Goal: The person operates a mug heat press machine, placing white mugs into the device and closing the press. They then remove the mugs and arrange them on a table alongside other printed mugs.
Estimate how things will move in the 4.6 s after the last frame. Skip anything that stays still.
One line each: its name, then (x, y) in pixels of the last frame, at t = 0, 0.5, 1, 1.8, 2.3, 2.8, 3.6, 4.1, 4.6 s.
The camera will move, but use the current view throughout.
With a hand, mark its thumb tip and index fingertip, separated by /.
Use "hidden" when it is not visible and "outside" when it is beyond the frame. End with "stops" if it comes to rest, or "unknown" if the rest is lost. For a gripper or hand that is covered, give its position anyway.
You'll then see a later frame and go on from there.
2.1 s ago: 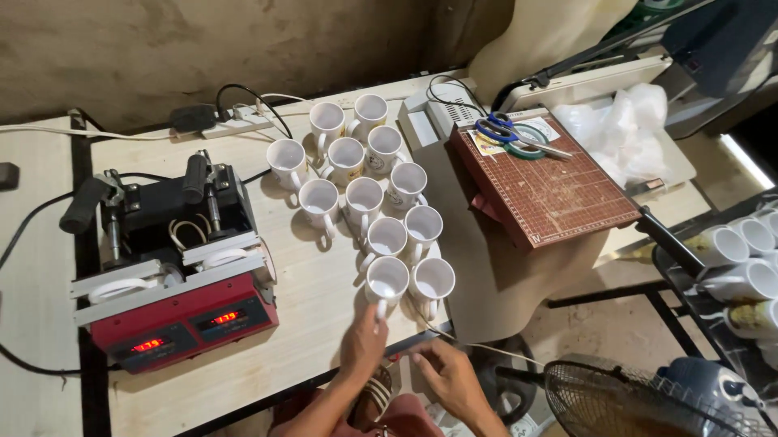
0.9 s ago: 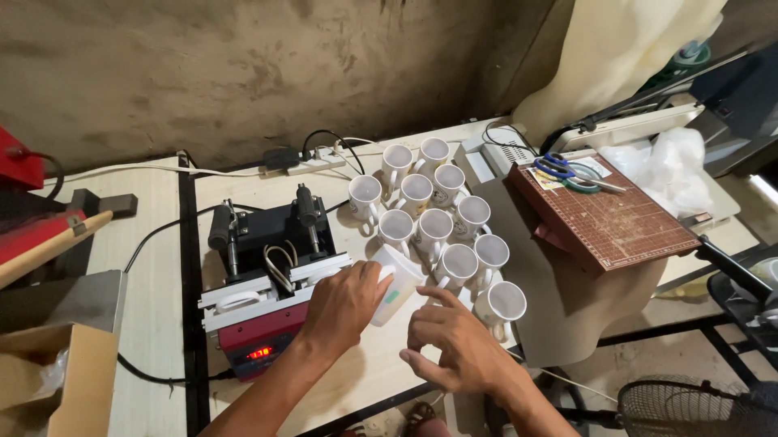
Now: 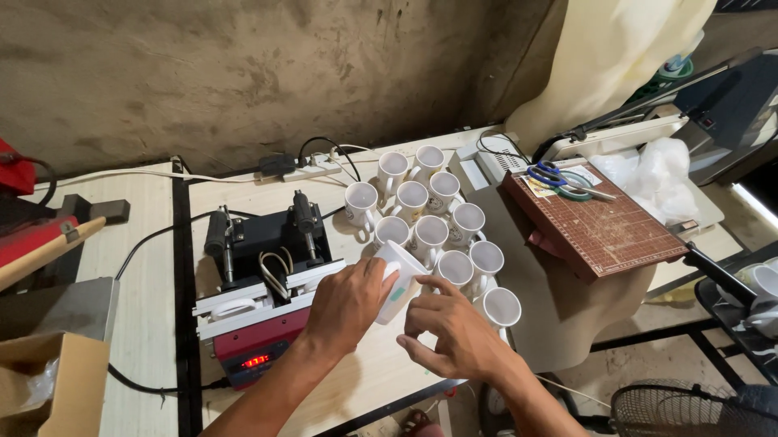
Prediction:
white mug with yellow logo: (396, 280) (397, 281) (398, 281) (405, 288) (413, 293) (418, 277) (414, 284) (411, 260) (420, 240)
transfer paper strip with green tape: (400, 291) (401, 292) (404, 292) (431, 304) (435, 317) (433, 256) (458, 215) (454, 323) (403, 310)
left hand: (397, 278)/(378, 276) (395, 278)/(377, 275) (394, 276)/(378, 271) (388, 269)/(375, 263) (398, 280)/(385, 272) (402, 311)/(400, 296) (403, 324)/(392, 316) (385, 272)/(377, 273) (402, 256)/(392, 253)
right hand: (404, 340)/(419, 343) (404, 344)/(419, 345) (426, 303)/(425, 287) (452, 321)/(454, 317) (441, 313)/(442, 298) (444, 248)/(445, 242) (478, 191)/(484, 187) (476, 316)/(470, 266) (407, 337)/(408, 341)

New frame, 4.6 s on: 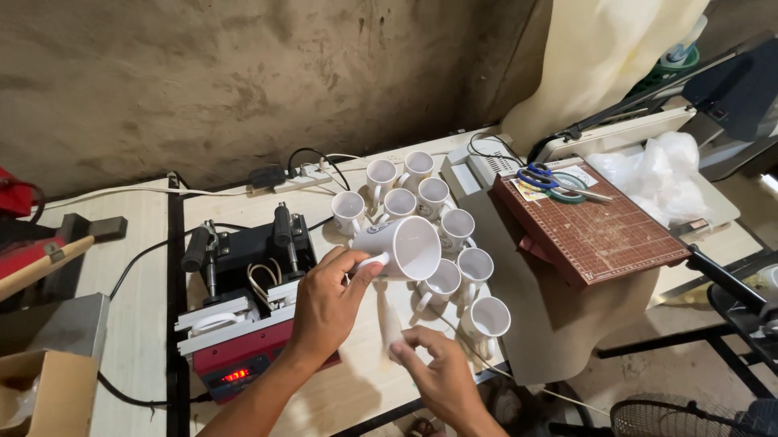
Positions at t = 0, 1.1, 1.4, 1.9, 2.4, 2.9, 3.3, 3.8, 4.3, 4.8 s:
white mug with yellow logo: (400, 249) (396, 243) (400, 238) (399, 231) (398, 228) (395, 226) (386, 226) stops
transfer paper strip with green tape: (390, 318) (427, 383) hidden hidden hidden hidden hidden hidden hidden hidden
left hand: (380, 266)/(373, 262) (362, 253)/(365, 258) (367, 264)/(376, 277) (367, 274)/(379, 278) (367, 273)/(379, 277) (367, 275)/(378, 276) (367, 284)/(382, 287) stops
right hand: (394, 347)/(396, 350) (436, 393)/(443, 387) (390, 375)/(400, 370) (388, 351)/(400, 352) (379, 346)/(389, 346) (375, 343)/(378, 340) (398, 291)/(411, 278) (383, 339)/(389, 335) (380, 344)/(388, 338) (380, 334)/(388, 328)

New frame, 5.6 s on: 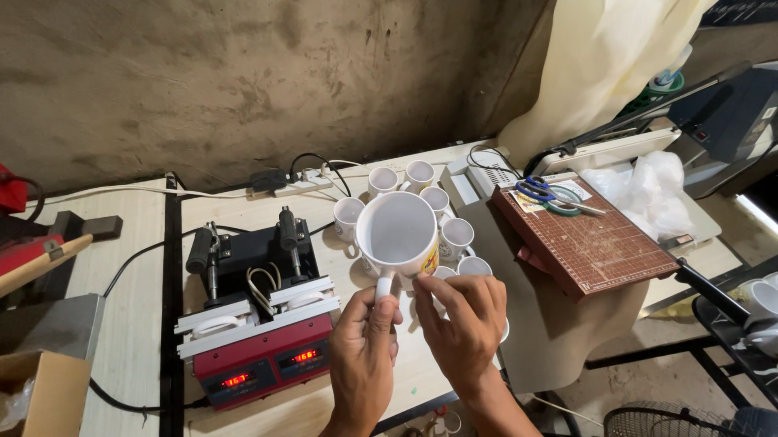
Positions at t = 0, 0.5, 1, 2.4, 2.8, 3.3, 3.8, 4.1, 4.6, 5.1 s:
white mug with yellow logo: (397, 239) (397, 230) (404, 275) (424, 290) stops
white mug with yellow logo: (491, 326) (491, 326) (491, 326) (491, 326) (491, 326) (488, 321) (490, 313) (470, 275) (470, 294) (458, 278)
transfer paper strip with green tape: hidden hidden hidden hidden hidden hidden hidden hidden (461, 310) (455, 295)
left hand: (387, 301)/(401, 303) (379, 290)/(392, 295) (395, 310)/(401, 323) (405, 327)/(394, 325) (469, 357)/(467, 350) (499, 363)/(490, 357) (471, 347)/(465, 342) (446, 305)/(437, 308) (443, 288)/(428, 286) (441, 285)/(426, 281)
right hand: (418, 284)/(425, 276) (445, 342)/(456, 333) (502, 348)/(512, 337) (511, 327)/(510, 326) (550, 340)/(550, 327) (539, 363)/(542, 362) (537, 361)/(537, 361) (529, 380)/(523, 367) (489, 391)/(503, 389) (457, 360)/(473, 358)

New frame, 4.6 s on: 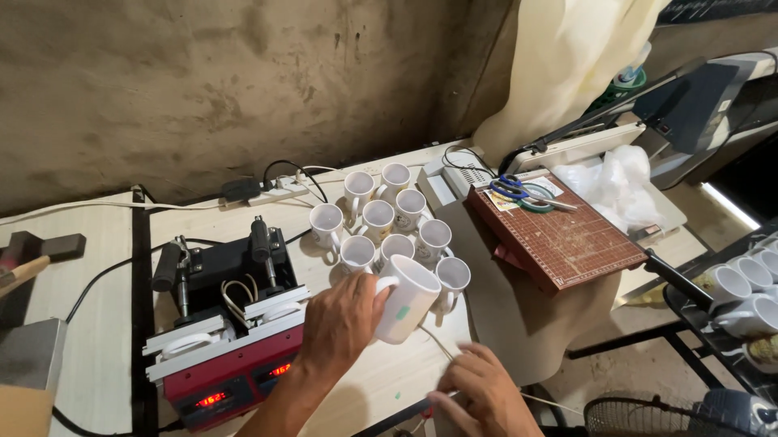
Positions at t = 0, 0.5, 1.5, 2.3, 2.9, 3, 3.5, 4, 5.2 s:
white mug with yellow logo: (405, 299) (390, 283) (381, 280) (389, 279) (395, 276) (395, 275) (399, 278) (409, 301) (409, 322)
transfer paper strip with green tape: (405, 313) (398, 298) (390, 296) (392, 297) (394, 295) (395, 295) (398, 299) (428, 306) (405, 260)
left hand: (387, 292)/(372, 290) (384, 289)/(368, 286) (377, 283)/(360, 282) (378, 285)/(362, 280) (370, 281)/(356, 277) (369, 281)/(356, 277) (371, 285)/(356, 280) (362, 286)/(350, 282) (390, 341)/(377, 335)
right hand: (435, 394)/(449, 390) (393, 365)/(409, 362) (382, 356)/(400, 354) (385, 352)/(400, 350) (392, 356)/(406, 352) (405, 341)/(413, 333) (412, 293)/(414, 281) (446, 314)/(449, 308) (426, 224)/(421, 219)

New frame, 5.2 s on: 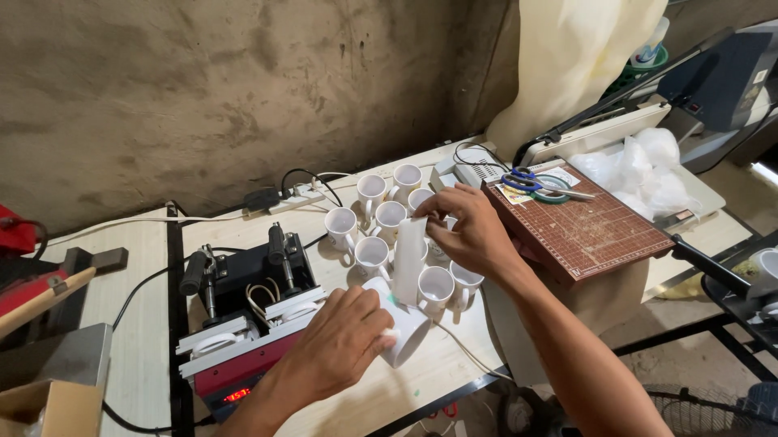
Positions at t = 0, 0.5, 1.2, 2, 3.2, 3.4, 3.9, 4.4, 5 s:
white mug with yellow logo: (395, 324) (386, 301) (381, 265) (386, 264) (376, 267) (377, 267) (383, 277) (401, 290) (411, 278)
transfer paper strip with green tape: (410, 259) (440, 274) (362, 346) (366, 345) (436, 324) (474, 322) (451, 335) (445, 399) hidden
left hand: (393, 340)/(380, 334) (361, 297)/(356, 296) (342, 267)/(352, 265) (351, 272)/(354, 269) (343, 273)/(347, 269) (337, 272)/(347, 270) (342, 281)/(355, 279) (356, 295)/(375, 294) (389, 327)/(391, 309)
right hand: (430, 221)/(425, 216) (472, 277)/(470, 264) (393, 374)/(393, 366) (384, 380)/(390, 363) (466, 349)/(480, 365) (481, 347)/(500, 354) (459, 320)/(455, 308) (456, 388)/(462, 376) (390, 328)/(392, 313)

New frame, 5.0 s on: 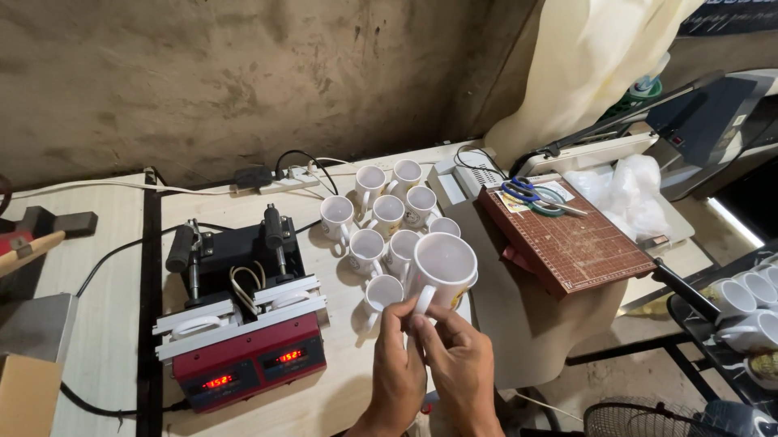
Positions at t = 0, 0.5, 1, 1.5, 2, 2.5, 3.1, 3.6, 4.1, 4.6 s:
white mug with yellow logo: (441, 273) (446, 299) (479, 317) (481, 321) (475, 320) hidden hidden hidden hidden hidden
white printed mug: (406, 176) (406, 176) (406, 176) (406, 176) (406, 176) (406, 176) (399, 177) (386, 171) (378, 178) (377, 182)
white printed mug: (370, 182) (370, 182) (370, 182) (370, 182) (370, 182) (370, 182) (370, 182) (370, 182) (348, 183) (348, 179)
left hand: (417, 321)/(419, 303) (435, 353)/(434, 333) (402, 337)/(397, 334) (389, 335)/(384, 332) (368, 322)/(362, 318) (357, 291)/(352, 289) (349, 277)/(346, 274) (352, 203)/(346, 204) (344, 201)/(341, 205) (341, 191)/(339, 194)
right hand: (419, 321)/(418, 307) (465, 330)/(467, 324) (484, 352)/(487, 352) (479, 350)/(482, 352) (469, 353)/(476, 351) (448, 288)/(452, 291) (395, 189)/(398, 176) (385, 162)/(389, 160) (376, 182)/(373, 173) (377, 175)/(378, 177)

